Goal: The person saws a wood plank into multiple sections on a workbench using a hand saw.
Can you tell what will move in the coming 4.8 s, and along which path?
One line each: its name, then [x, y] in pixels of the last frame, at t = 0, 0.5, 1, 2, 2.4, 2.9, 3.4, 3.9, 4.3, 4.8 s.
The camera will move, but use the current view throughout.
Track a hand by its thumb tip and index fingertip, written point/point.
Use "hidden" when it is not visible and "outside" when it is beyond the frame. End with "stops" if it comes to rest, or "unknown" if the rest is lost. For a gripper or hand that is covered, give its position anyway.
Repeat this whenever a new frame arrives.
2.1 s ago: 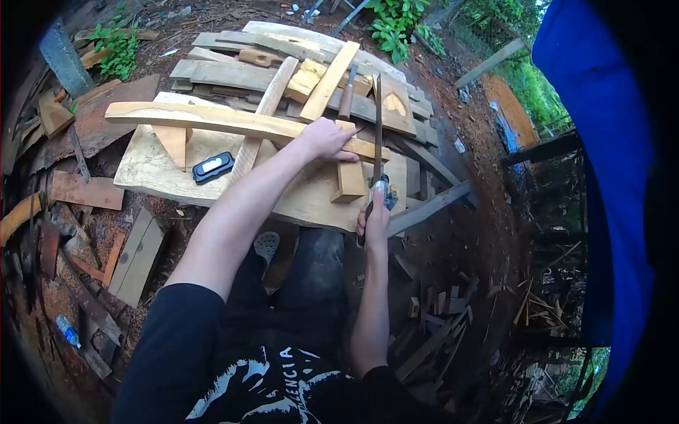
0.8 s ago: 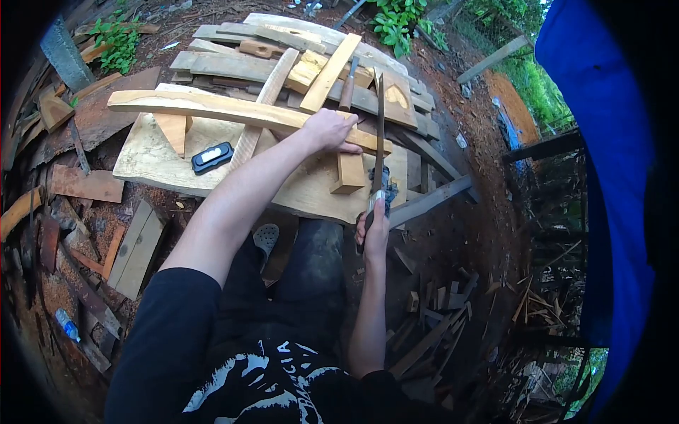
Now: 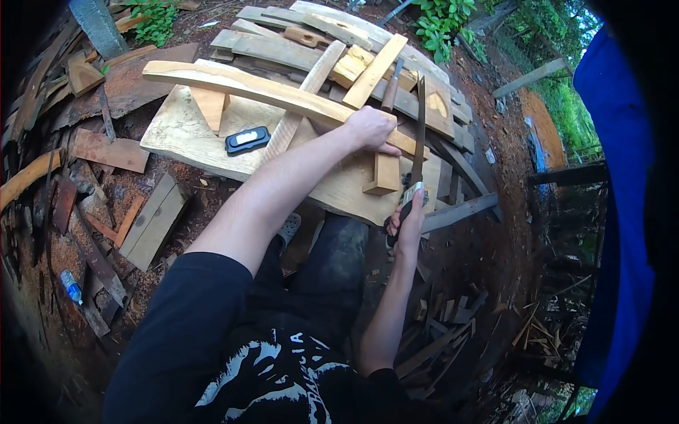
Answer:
hand saw: [418, 164] [410, 219] [413, 210] [410, 184] [419, 173] [421, 166] [431, 165] [420, 166] [410, 198] [422, 153]
long curved wood plank: [289, 99] [290, 102] [296, 98] [309, 102] [318, 105] [323, 106] [325, 107] [322, 105] stops
right hand: [423, 190]/[399, 209] [408, 281]/[383, 295] [410, 272]/[387, 277] [391, 248]/[378, 257] [401, 242]/[388, 251] [405, 220]/[394, 230] [421, 212]/[408, 221] [405, 220]/[396, 226] [394, 264]/[386, 272] [413, 194]/[401, 205]

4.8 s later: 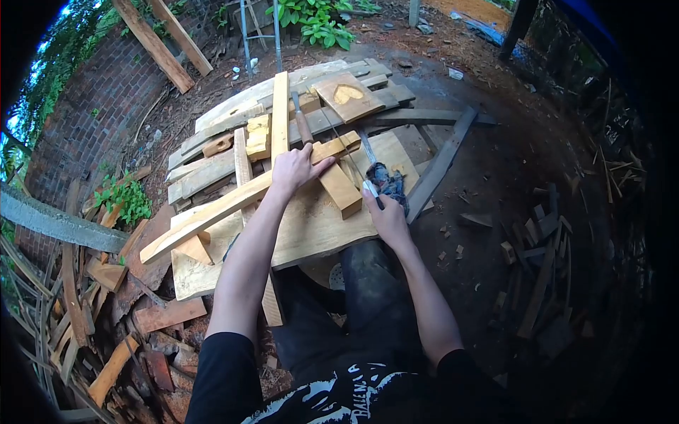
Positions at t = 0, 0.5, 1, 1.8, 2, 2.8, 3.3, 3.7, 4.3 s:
hand saw: [348, 154] [384, 214] [373, 204] [373, 200] [359, 170] [375, 202] [361, 174] [377, 204] [351, 157]
left hand: [333, 159]/[307, 155] [335, 162]/[308, 157] [340, 179]/[312, 175] [343, 179]/[314, 175] [343, 180]/[315, 176] [340, 173]/[313, 171] stops
right hand: [366, 193]/[376, 205] [412, 281]/[419, 294] [393, 267]/[400, 279] [395, 268]/[393, 281] [378, 222]/[377, 238] [395, 267]/[394, 278] [381, 227]/[382, 243] [399, 268]/[398, 279] [369, 192]/[371, 218]

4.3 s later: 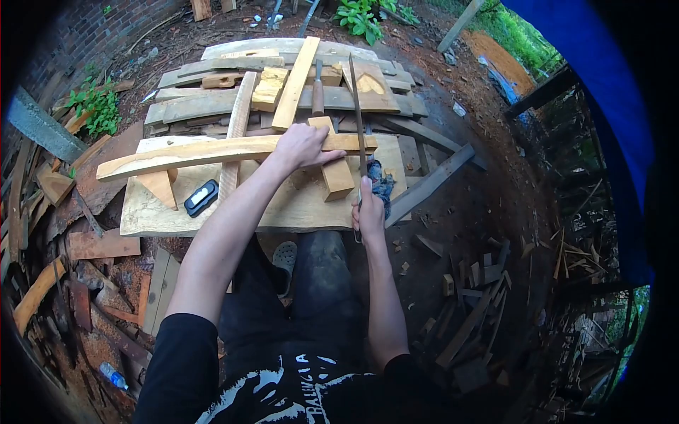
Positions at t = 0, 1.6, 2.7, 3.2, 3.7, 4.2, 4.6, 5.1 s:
hand saw: [362, 146] [368, 207] [372, 211] [361, 159] [364, 181] [363, 173] [361, 167] [369, 207]
right hand: [366, 186]/[357, 212] [374, 271]/[362, 284] [382, 278]/[367, 293] [370, 196]/[358, 223] [371, 234]/[359, 255] [373, 216]/[362, 242] [369, 209]/[357, 234] [380, 269]/[368, 289]

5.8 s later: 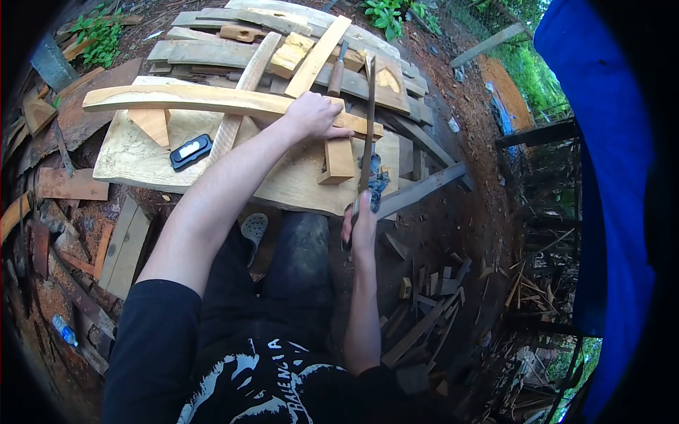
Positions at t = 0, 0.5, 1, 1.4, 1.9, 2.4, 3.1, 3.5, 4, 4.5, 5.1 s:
hand saw: [367, 156] [365, 191] [368, 142] [362, 206] [370, 158] [370, 127] [369, 126] [370, 132] [365, 217] [372, 139] [367, 221]
right hand: [368, 196]/[347, 217] [367, 247]/[345, 265] [371, 172]/[350, 195] [357, 269]/[338, 276] [362, 204]/[352, 216] [373, 146]/[360, 169] [380, 148]/[359, 172] [379, 162]/[358, 183] [368, 287]/[346, 292] [381, 171]/[362, 196] [372, 291]/[350, 296]

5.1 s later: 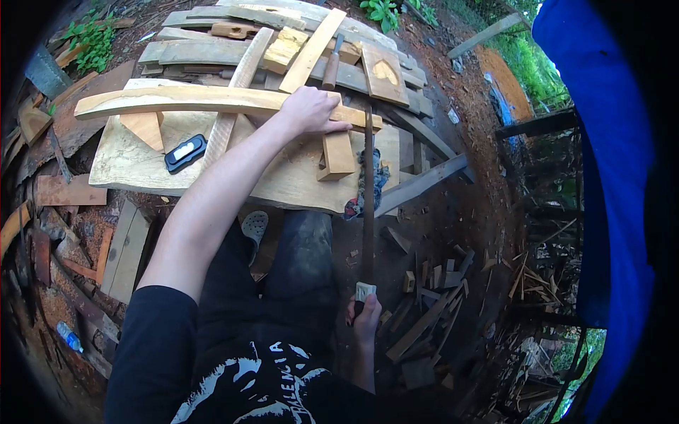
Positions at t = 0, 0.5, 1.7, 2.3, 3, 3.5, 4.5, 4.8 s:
hand saw: [368, 217] [370, 131] [370, 127] [366, 217] [370, 134] [366, 212] [366, 217] [371, 144]
right hand: [374, 289]/[353, 295] [381, 165]/[362, 190] [380, 158]/[360, 180] [371, 284]/[349, 288] [378, 169]/[356, 190] [371, 284]/[349, 289] [369, 288]/[349, 293] [380, 189]/[357, 208]

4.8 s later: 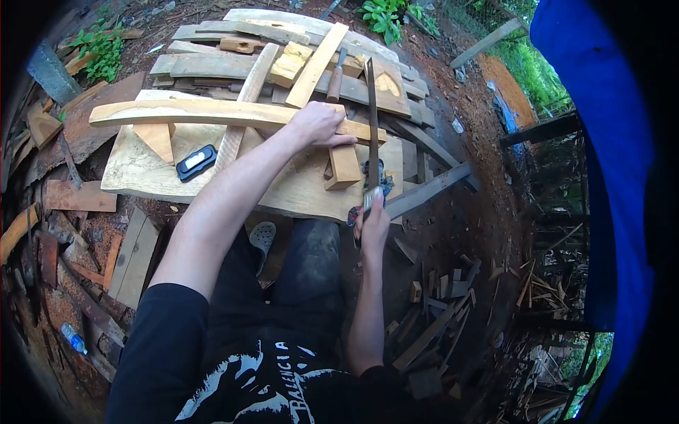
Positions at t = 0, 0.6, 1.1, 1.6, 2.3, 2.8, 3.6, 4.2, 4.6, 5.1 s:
hand saw: [373, 154] [370, 193] [373, 160] [371, 175] [374, 144] [369, 210] [373, 144] [374, 193] [373, 134] [371, 212]
right hand: [383, 198]/[361, 216] [374, 251]/[355, 262] [378, 208]/[360, 224] [375, 231]/[355, 242] [382, 174]/[363, 198] [371, 276]/[352, 280] [379, 178]/[358, 198] [381, 247]/[362, 261] [380, 160]/[363, 184] [375, 277]/[356, 286]

